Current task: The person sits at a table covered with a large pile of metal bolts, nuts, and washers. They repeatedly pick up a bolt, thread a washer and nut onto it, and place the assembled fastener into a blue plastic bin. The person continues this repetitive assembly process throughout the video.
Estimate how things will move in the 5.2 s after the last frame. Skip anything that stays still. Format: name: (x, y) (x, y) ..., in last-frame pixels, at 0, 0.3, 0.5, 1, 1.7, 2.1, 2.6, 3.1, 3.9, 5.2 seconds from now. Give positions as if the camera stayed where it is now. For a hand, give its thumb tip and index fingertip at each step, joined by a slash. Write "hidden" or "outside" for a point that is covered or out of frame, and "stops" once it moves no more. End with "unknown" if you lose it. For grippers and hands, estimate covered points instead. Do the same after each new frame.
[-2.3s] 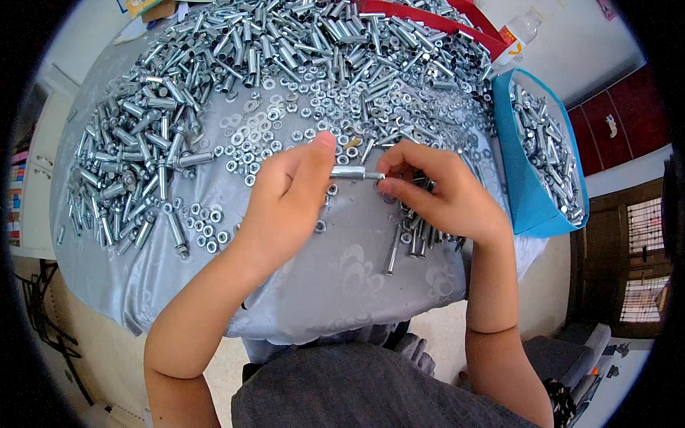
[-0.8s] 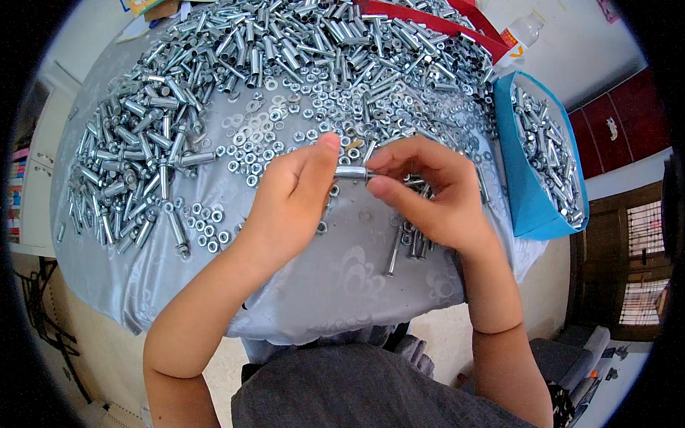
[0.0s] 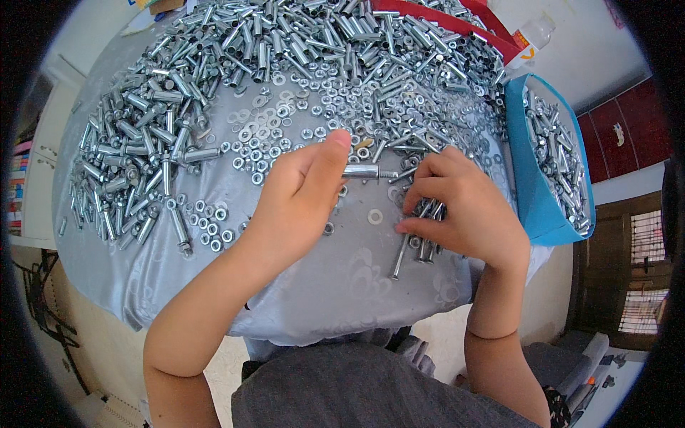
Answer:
steel sleeve anchor bolt: (363, 171) (361, 169) (362, 170) (368, 179) (370, 180) (372, 182) (354, 157) (336, 141) (352, 162) (357, 166)
flat steel washer: (379, 173) (376, 171) (377, 173) (384, 179) (386, 181) (390, 184) (371, 156) (353, 136) (371, 160) (376, 167)
small spring washer: hidden hidden hidden (399, 181) (405, 182) (406, 185) (376, 156) (359, 134) (375, 160) (379, 167)
steel hex nut: (327, 228) (327, 228) (327, 228) (327, 228) (327, 228) (327, 228) (327, 228) (328, 228) (398, 165) (386, 168)
left hand: (342, 135)/(332, 188) (338, 136)/(337, 190) (345, 137)/(335, 186) (344, 142)/(341, 200) (349, 142)/(341, 199) (353, 144)/(342, 201) (325, 122)/(327, 183) (304, 105)/(305, 166) (328, 123)/(327, 182) (332, 133)/(331, 187)
right hand: (416, 226)/(423, 206) (412, 224)/(417, 211) (408, 222)/(410, 207) (404, 189)/(407, 174) (404, 184)/(411, 172) (408, 188)/(409, 183) (381, 208)/(383, 190) (343, 236)/(341, 216) (398, 182)/(408, 157) (386, 193)/(394, 165)

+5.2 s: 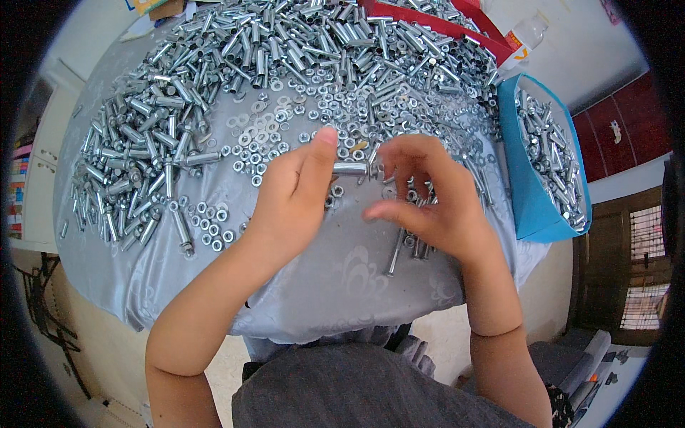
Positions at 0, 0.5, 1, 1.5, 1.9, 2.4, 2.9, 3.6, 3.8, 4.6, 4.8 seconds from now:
steel sleeve anchor bolt: (350, 168) (348, 175) (357, 185) (360, 186) (361, 189) (360, 189) (360, 186) (373, 200) (370, 180) hidden hidden
flat steel washer: (368, 168) (365, 178) (374, 188) (377, 191) (379, 193) (377, 192) (375, 188) hidden hidden hidden hidden
small spring washer: (371, 168) (369, 179) (374, 185) (380, 191) (382, 195) (380, 193) (378, 188) hidden hidden hidden hidden
steel hex nut: (378, 169) (375, 180) (381, 189) (384, 192) (385, 196) (384, 194) (383, 189) hidden hidden hidden hidden
left hand: (326, 137)/(325, 188) (326, 138)/(323, 192) (330, 145)/(330, 198) (337, 149)/(328, 201) (340, 149)/(331, 202) (338, 153)/(327, 202) (341, 153)/(324, 192) (369, 194)/(333, 199) (375, 197)/(337, 197) (359, 162)/(348, 148) (378, 181)/(380, 154)
right hand: (378, 192)/(385, 166) (375, 201)/(384, 171) (375, 209)/(377, 176) (369, 215)/(373, 187) (369, 217)/(376, 192) (361, 207)/(376, 188) (370, 209)/(384, 200) (381, 185)/(396, 223) (396, 154)/(405, 202) (478, 105)/(475, 141) (477, 103)/(474, 138)

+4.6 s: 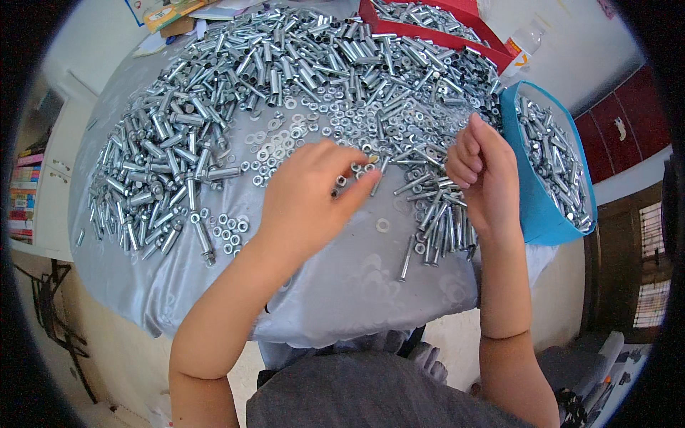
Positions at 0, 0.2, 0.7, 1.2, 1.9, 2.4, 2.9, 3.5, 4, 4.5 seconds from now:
steel threaded bolt: (380, 174) (381, 172) (382, 166) (354, 141) (344, 170) (341, 152) (335, 147) (347, 133) (356, 141) (370, 155)
steel tube sleeve: hidden hidden hidden hidden hidden hidden (453, 101) (390, 128) (398, 150) (392, 152)
left hand: (370, 174)/(361, 162) (389, 192)/(390, 167) (365, 178)/(377, 150) (354, 156)/(351, 124) (331, 138)/(342, 134) (324, 127)/(324, 128) (317, 122)/(321, 121) (319, 122)/(322, 117) (324, 130)/(325, 124) (352, 168)/(353, 155)
right hand: (479, 117)/(477, 151) (478, 115)/(476, 149) (495, 107)/(489, 134) (453, 126)/(454, 116) (513, 109)/(510, 102) (472, 114)/(465, 100) (455, 106)/(455, 98) (398, 142)/(392, 124) (407, 157)/(398, 138) (399, 162)/(403, 135)

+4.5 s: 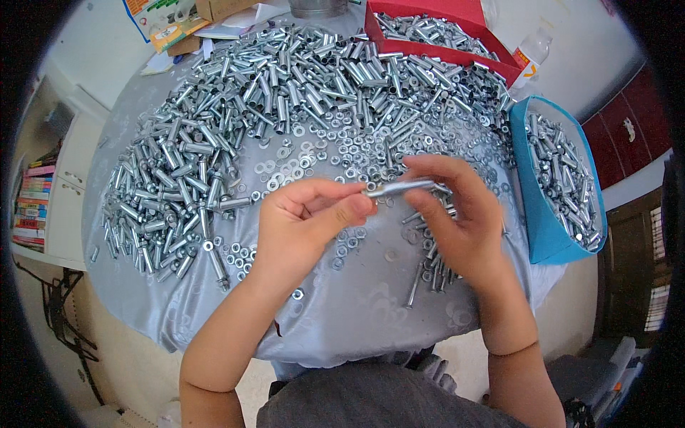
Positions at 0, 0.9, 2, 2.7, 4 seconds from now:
steel threaded bolt: (378, 193) (381, 226) (358, 200) (375, 222) (398, 245)
steel tube sleeve: (400, 187) (382, 226) (352, 201) (374, 222) (394, 245)
flat steel washer: hidden hidden hidden (397, 224) (421, 247)
left hand: (360, 203)/(362, 188) (372, 208)/(370, 245) (338, 176)/(331, 229) (365, 195)/(352, 245) (393, 213)/(364, 263)
right hand: (407, 197)/(410, 170) (386, 236)/(392, 219) (414, 236)/(417, 223) (400, 228)/(402, 214) (421, 247)/(422, 231)

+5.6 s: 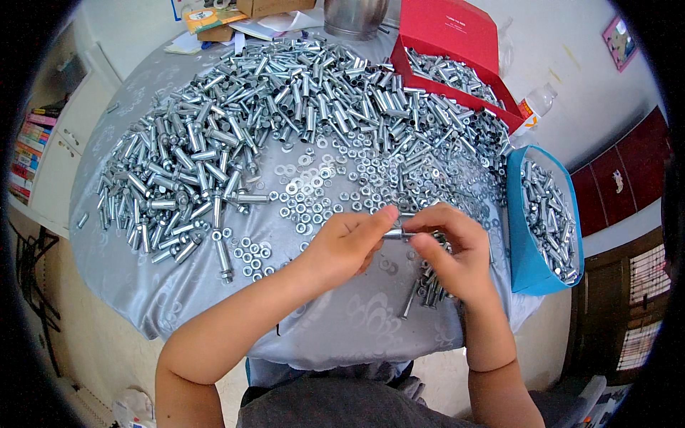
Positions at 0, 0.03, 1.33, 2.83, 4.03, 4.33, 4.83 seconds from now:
steel threaded bolt: (395, 233) (394, 232) (377, 222) (383, 231) (370, 226) (343, 199) (326, 201)
steel tube sleeve: (393, 233) (393, 232) (375, 222) (382, 231) (363, 226) (342, 200) (323, 203)
flat steel washer: (404, 233) (404, 232) (385, 220) (391, 232) (399, 227) (375, 214) (334, 192)
small spring washer: hidden hidden hidden (403, 233) (405, 228) (379, 214) (337, 190)
left hand: (388, 205)/(366, 250) (387, 204)/(366, 249) (375, 199)/(352, 235) (379, 205)/(357, 244) (391, 219)/(390, 242) (349, 179)/(351, 205) (324, 174)/(332, 205)
right hand: (411, 235)/(414, 225) (414, 233)/(415, 224) (401, 227)/(406, 224) (407, 236)/(408, 224) (408, 237)/(413, 219) (425, 208)/(429, 199) (408, 220)/(408, 208)

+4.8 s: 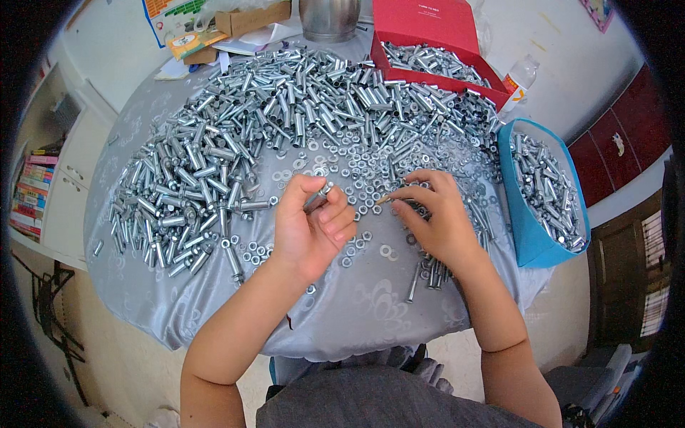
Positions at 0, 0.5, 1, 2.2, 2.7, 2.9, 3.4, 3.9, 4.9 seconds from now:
steel threaded bolt: (319, 198) (323, 199) (337, 200) (361, 224) (363, 225) (358, 223) (364, 238) stops
steel tube sleeve: (317, 200) (320, 201) (335, 201) (354, 224) (359, 225) (354, 223) (359, 238) stops
flat steel washer: (325, 189) (330, 193) (345, 195) hidden hidden hidden (384, 236) stops
small spring washer: (327, 187) (332, 191) (347, 193) hidden hidden hidden (387, 236) stops
left hand: (315, 174)/(324, 201) (320, 177)/(327, 206) (336, 179)/(356, 195) (386, 216)/(388, 234) (393, 221)/(392, 239) (386, 208)/(388, 235) (372, 213)/(368, 252) (380, 218)/(373, 248) (378, 220)/(380, 243)
right hand: (403, 207)/(401, 196) (392, 219)/(389, 203) (389, 216)/(393, 203) (398, 228)/(392, 218) (397, 232)/(396, 210) (391, 237)/(389, 212) (386, 246)/(389, 222) (388, 254)/(394, 225) (390, 249)/(394, 220)

